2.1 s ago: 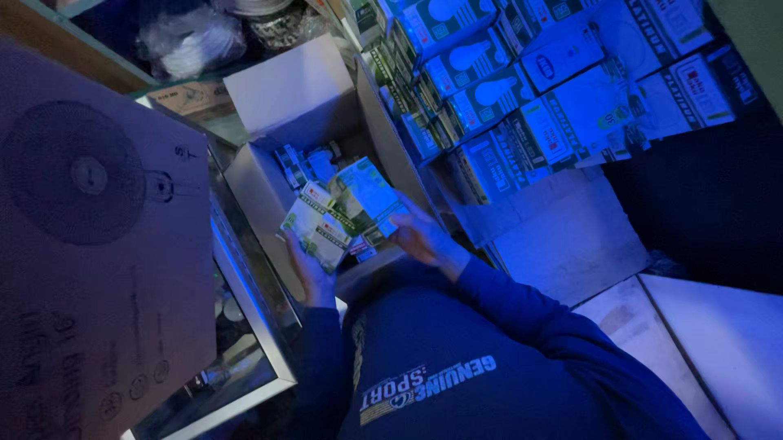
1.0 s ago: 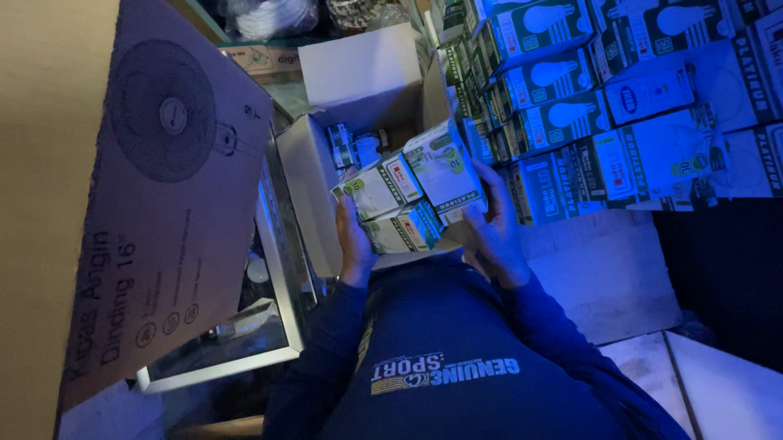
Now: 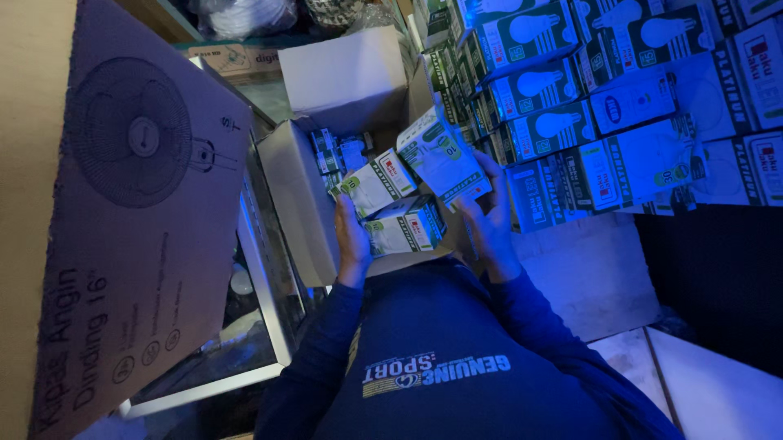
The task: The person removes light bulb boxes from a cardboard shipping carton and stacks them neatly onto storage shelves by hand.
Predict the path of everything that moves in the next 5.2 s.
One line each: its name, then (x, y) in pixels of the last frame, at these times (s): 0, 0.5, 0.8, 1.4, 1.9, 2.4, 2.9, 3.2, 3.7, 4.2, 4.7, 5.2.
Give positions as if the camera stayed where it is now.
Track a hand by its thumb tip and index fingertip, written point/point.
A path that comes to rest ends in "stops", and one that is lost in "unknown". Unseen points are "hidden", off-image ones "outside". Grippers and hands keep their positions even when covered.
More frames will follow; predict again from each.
green and white bulb box: (443, 159) (483, 152) (525, 141) (556, 140) (553, 117) (544, 44) outside outside outside outside outside outside
green and white bulb box: (374, 183) (390, 174) (409, 179) (440, 175) (453, 144) (443, 91) (431, 14) (440, 3) (437, 3) outside outside outside
green and white bulb box: (401, 232) (426, 221) (459, 222) (507, 211) (516, 160) (481, 83) (480, 69) (480, 69) hidden hidden hidden hidden
left hand: (340, 197)/(353, 173) (352, 197)/(370, 180) (373, 200)/(388, 183) (406, 190)/(402, 168) (421, 149)/(418, 125) (407, 93)/(406, 76) (402, 29)/(404, 22) (406, 18)/(406, 10) (409, 27)/(403, 16) (408, 19)/(404, 9) (423, 1)/outside outside
right hand: (460, 198)/(477, 154) (507, 194)/(525, 158) (554, 176)/(569, 138) (602, 146)/(612, 105) (573, 141)/(605, 106) (547, 78)/(595, 26) outside (529, 6)/outside (532, 28)/outside (503, 38)/outside (515, 4)/outside outside

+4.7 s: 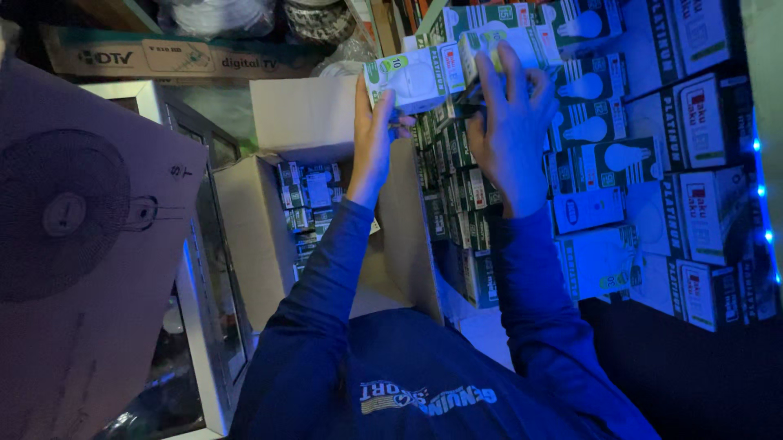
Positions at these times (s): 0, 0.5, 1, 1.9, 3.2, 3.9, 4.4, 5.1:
green and white bulb box: (508, 51) (509, 48) (524, 23) outside outside stops
green and white bulb box: (414, 77) (420, 66) (417, 32) (431, 13) outside outside outside outside
left hand: (387, 93)/(370, 67) (389, 80)/(371, 50) (390, 54)/(368, 27) (413, 37)/(369, 7) (474, 33)/outside (500, 42)/outside (491, 30)/outside (507, 32)/outside
right hand: (480, 122)/(483, 58) (491, 101)/(484, 23) (499, 72)/(490, 3) (506, 45)/outside (464, 141)/(474, 111) (462, 146)/(472, 115) (462, 148)/(471, 119) (461, 148)/(468, 121)

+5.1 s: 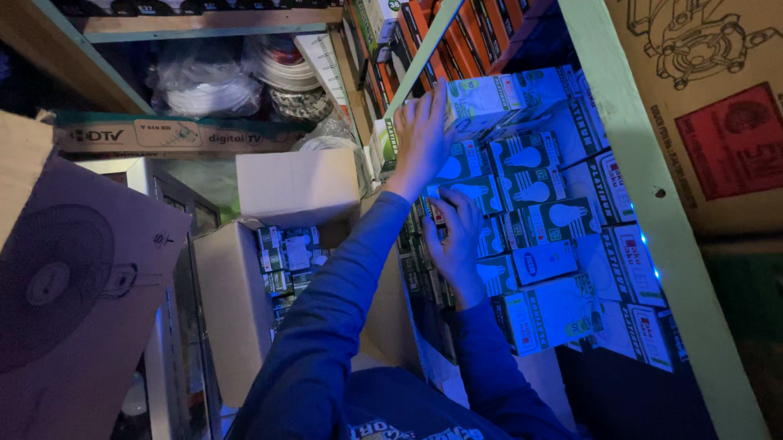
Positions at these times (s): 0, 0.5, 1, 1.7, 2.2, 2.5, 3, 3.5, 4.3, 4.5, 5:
green and white bulb box: (485, 104) (457, 116) stops
red and white bulb box: hidden hidden (302, 340) (302, 340) (298, 343) (337, 304) (329, 317) stops
left hand: (460, 131)/(439, 80) (401, 197)/(383, 160) (287, 317)/(278, 302) (281, 371)/(277, 345) (273, 335)/(270, 320) (272, 313)/(270, 298) (279, 318)/(271, 295) (296, 367)/(280, 335) (298, 352)/(282, 338) stops
right hand: (426, 221)/(431, 199) (431, 236)/(435, 217) (324, 334)/(313, 305) (291, 354)/(296, 325) (286, 363)/(293, 315) (308, 319)/(324, 290) (292, 346)/(307, 313) (293, 332)/(309, 306) (328, 294)/(337, 293) (323, 296)/(327, 283) (316, 307)/(318, 290)

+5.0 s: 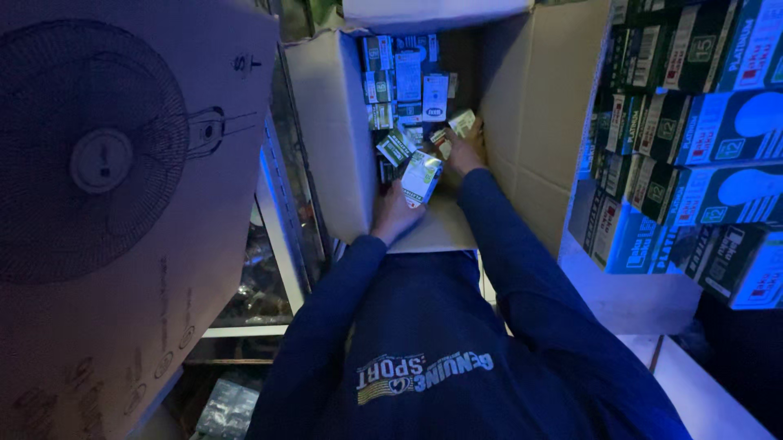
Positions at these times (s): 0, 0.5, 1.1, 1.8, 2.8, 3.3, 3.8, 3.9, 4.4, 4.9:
white and green Hori bulb box: (421, 177) (425, 181) (416, 199) (560, 240) outside outside outside outside outside outside
green and white bulb box: (461, 125) (475, 137) (490, 185) (620, 206) outside outside outside outside stops
left hand: (421, 204)/(402, 184) (429, 201)/(410, 182) (427, 205)/(396, 184) (509, 205)/(461, 158) (615, 67)/outside outside outside outside (564, 284)/(597, 246) (564, 309)/(592, 272)
right hand: (440, 150)/(444, 129) (472, 167)/(463, 142) (503, 209)/(515, 184) (703, 249)/(728, 193) outside outside outside outside (710, 288)/outside (683, 290)/(764, 215)

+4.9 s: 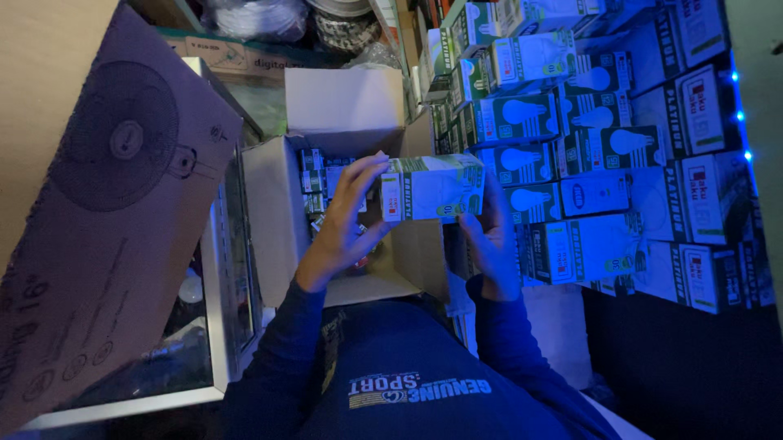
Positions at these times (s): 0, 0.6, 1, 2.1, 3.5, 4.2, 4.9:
white and green Hori bulb box: (432, 188) (451, 79) (465, 77) (465, 70) (543, 64) (553, 64) (534, 50)
green and white bulb box: (533, 59) (533, 59) (533, 59) (559, 44) (639, 49) (639, 49) (609, 31)
left hand: (394, 221)/(383, 165) (432, 111)/(407, 65) (449, 103)/(429, 54) (450, 100)/(425, 49) (514, 97)/(494, 57) (546, 102)/(529, 45) (511, 75)/(491, 30)
right hand: (461, 215)/(482, 170) (441, 223)/(448, 182) (439, 222)/(443, 184) (528, 97)/(526, 29) (468, 200)/(469, 185) (531, 167)/(571, 135) (559, 75)/(574, 44)

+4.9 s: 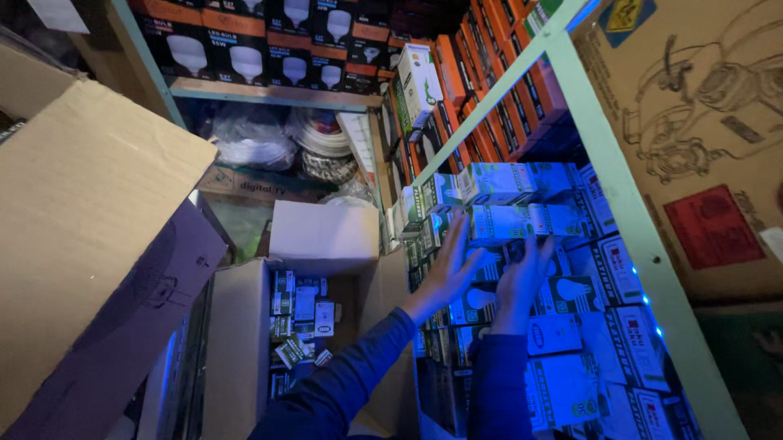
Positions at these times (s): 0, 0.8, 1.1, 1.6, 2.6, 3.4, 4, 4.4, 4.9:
white and green Hori bulb box: (499, 224) (513, 223) (516, 236) (516, 236) hidden hidden hidden hidden hidden
green and white bulb box: (557, 220) (567, 219) (570, 233) (570, 233) hidden hidden hidden hidden hidden
white bulb box with green band: (291, 351) (291, 351) (291, 351) (291, 351) (291, 351) (314, 381) (326, 366) (310, 370) (313, 374)
left hand: (482, 252)/(465, 214) (499, 244)/(479, 204) (493, 256)/(475, 213) (347, 381)/(341, 357) (275, 386)/(255, 375) (318, 380)/(310, 371) (294, 388)/(291, 377) (309, 397)/(294, 372) (284, 374)/(272, 352)
right hand: (520, 250)/(531, 229) (522, 233)/(556, 219) (526, 241)/(564, 231) (351, 363)/(356, 338) (347, 372)/(346, 370) (313, 388)/(325, 376) (328, 382)/(337, 370) (319, 384)/(319, 375) (325, 382)/(321, 377)

